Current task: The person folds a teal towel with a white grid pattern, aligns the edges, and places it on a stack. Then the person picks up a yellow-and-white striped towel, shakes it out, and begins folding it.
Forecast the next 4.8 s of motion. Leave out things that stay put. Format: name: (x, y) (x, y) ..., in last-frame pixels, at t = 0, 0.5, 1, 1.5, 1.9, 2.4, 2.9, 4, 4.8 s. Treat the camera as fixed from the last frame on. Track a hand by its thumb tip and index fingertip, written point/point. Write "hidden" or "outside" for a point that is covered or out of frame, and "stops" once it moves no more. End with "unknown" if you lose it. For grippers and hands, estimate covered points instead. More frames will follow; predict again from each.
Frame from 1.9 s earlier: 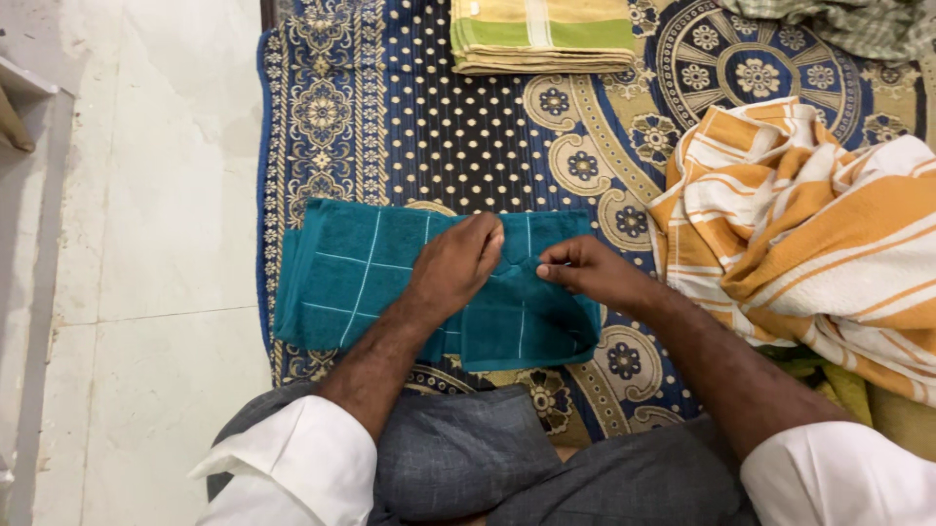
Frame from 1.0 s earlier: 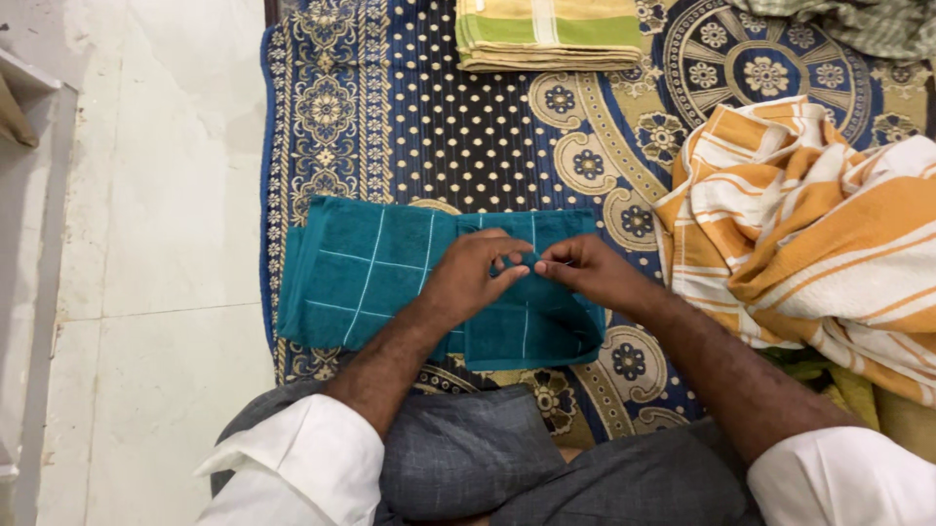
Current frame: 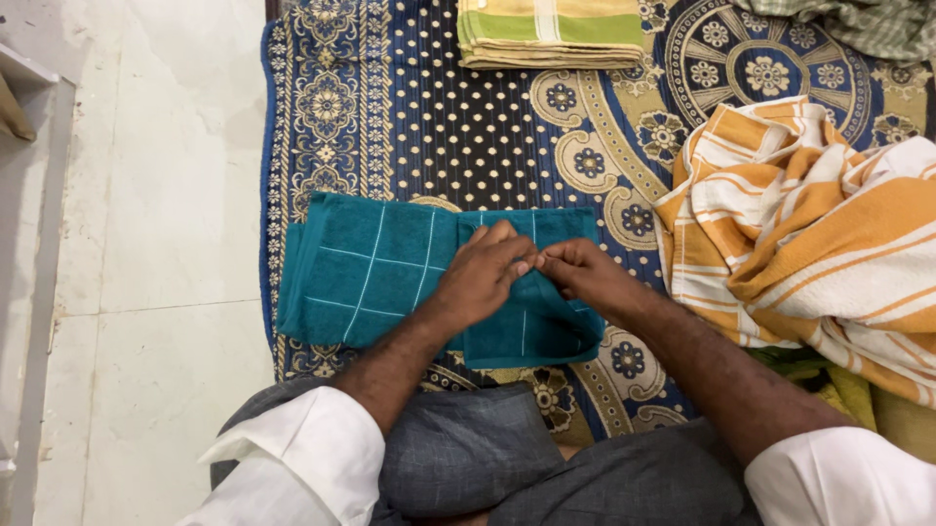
left hand: (530, 267)/(533, 264) (527, 265)/(522, 226) (507, 231)/(504, 234) (514, 287)/(521, 258) (492, 266)/(506, 220) (513, 303)/(527, 278) (519, 281)/(530, 242) (517, 252)/(510, 265) (517, 266)/(509, 271)
right hand: (536, 261)/(544, 287) (563, 230)/(564, 254) (542, 283)/(545, 291) (558, 326)/(588, 322) (572, 282)/(584, 279) (576, 272)/(586, 237) (566, 246)/(572, 223) (540, 276)/(533, 265) (541, 278)/(533, 269)

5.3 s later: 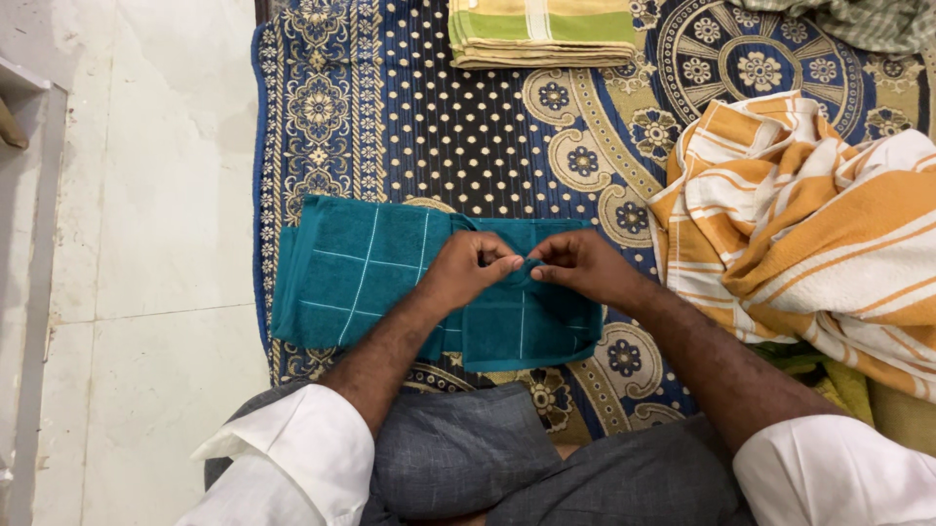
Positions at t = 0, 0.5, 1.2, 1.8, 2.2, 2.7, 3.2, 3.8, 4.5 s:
right hand: (536, 275)/(529, 267) (532, 272)/(525, 270) (556, 249)/(558, 247) (537, 268)/(533, 262) stops

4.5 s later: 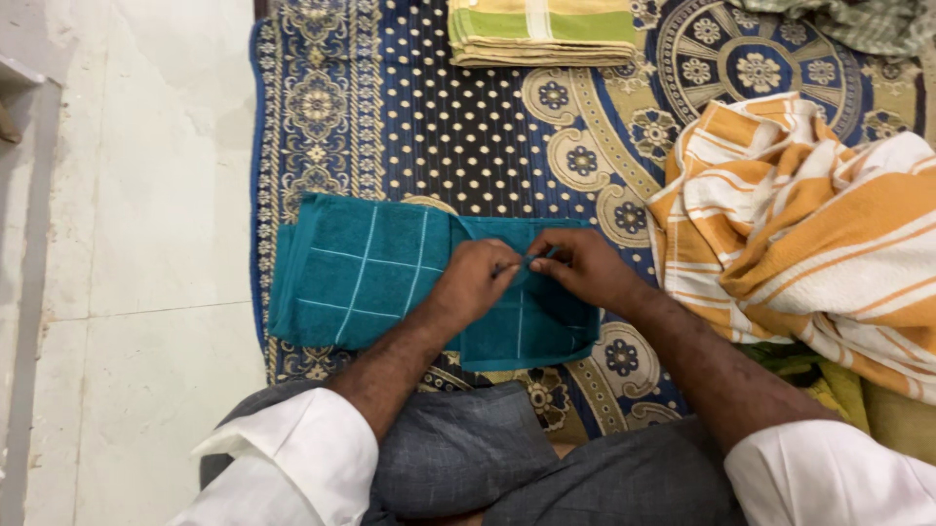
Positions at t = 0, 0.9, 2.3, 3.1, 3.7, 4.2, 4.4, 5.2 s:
left hand: (517, 267)/(519, 265) (518, 244)/(524, 244) (525, 275)/(525, 264) (522, 249)/(527, 245) (522, 263)/(516, 275) (526, 249)/(529, 258) (527, 248)/(531, 251) (525, 275)/(525, 273)

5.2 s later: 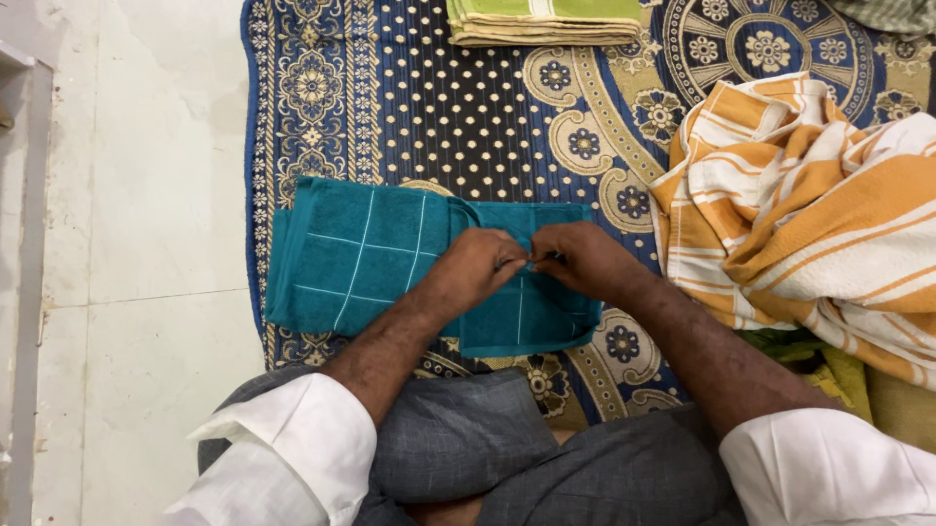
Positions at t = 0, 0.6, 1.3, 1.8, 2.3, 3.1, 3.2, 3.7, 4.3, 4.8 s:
left hand: (523, 265)/(524, 263) (518, 269)/(516, 271) (527, 261)/(524, 239) (519, 246)/(513, 234) (511, 261)/(521, 250) (490, 271)/(521, 246) (491, 263)/(515, 238) (498, 233)/(492, 232) (483, 251)/(471, 199) (490, 220)/(473, 191)
right hand: (535, 271)/(539, 261) (534, 276)/(536, 266) (540, 247)/(541, 232) (528, 269)/(547, 262) (577, 232)/(595, 212) (535, 291)/(537, 269) (533, 303)/(539, 268) (545, 267)/(549, 258) (588, 239)/(607, 254) (531, 255)/(538, 237)

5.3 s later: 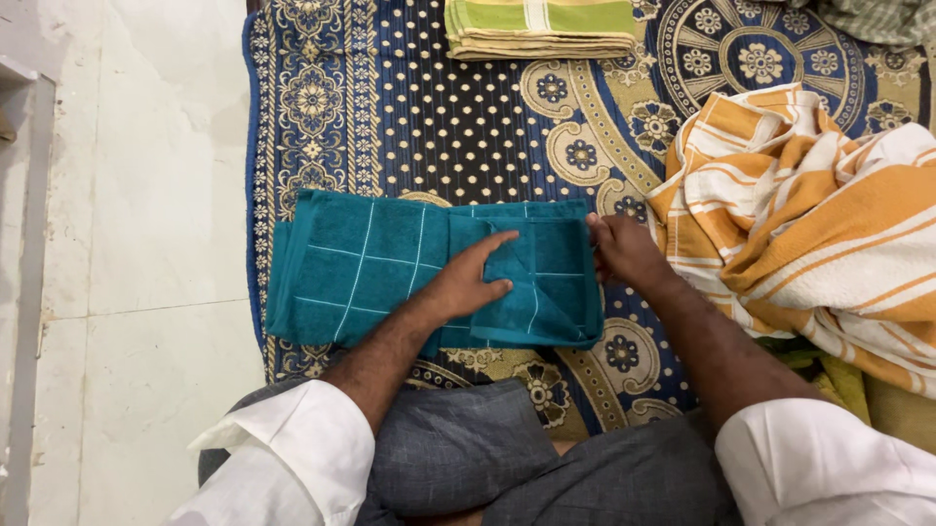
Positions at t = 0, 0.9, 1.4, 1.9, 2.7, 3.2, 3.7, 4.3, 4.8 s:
teal towel with white grid pattern: (436, 273) (443, 272) (440, 277) (440, 269) (459, 265) (479, 257) (505, 275) (497, 248) (480, 234)
left hand: (514, 288)/(519, 233) (503, 285)/(513, 234) (455, 247)/(451, 212) (434, 213)/(415, 170) (339, 252)/(295, 227) (383, 212)/(365, 172) (421, 244)/(397, 224) (408, 217)/(399, 204) (425, 193)/(379, 132)
right hand: (587, 223)/(594, 232) (589, 257)/(601, 224) (445, 307)/(451, 254) (560, 245)/(603, 208) (571, 280)/(606, 233) (576, 264)/(606, 234) (598, 233)/(618, 241) (581, 227)/(597, 211) (431, 330)/(472, 225)

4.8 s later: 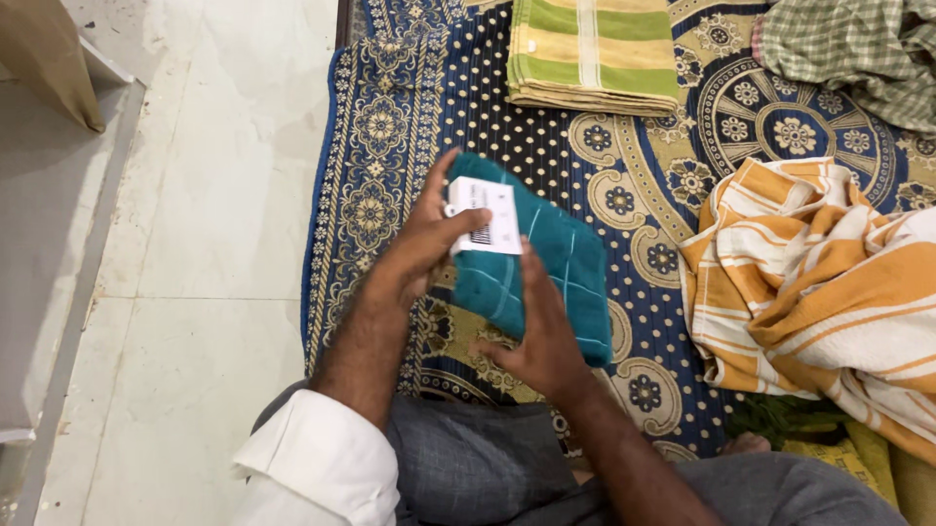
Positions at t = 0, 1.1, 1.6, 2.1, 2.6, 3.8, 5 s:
teal towel with white grid pattern: (529, 260) (568, 137) (558, 163) (589, 142) (557, 228) (511, 205) (521, 303)
left hand: (484, 218)/(446, 162) (521, 255)/(526, 230) (515, 201)/(518, 175) (481, 200)/(490, 159) (516, 263)/(513, 259) (439, 196)/(403, 139) (462, 276)/(410, 214)
right hand: (476, 343)/(525, 251) (603, 253)/(589, 235) (631, 225)/(619, 197) (654, 219)/(638, 196) (596, 287)/(585, 264) (620, 235)/(612, 225) (563, 315)/(585, 266)

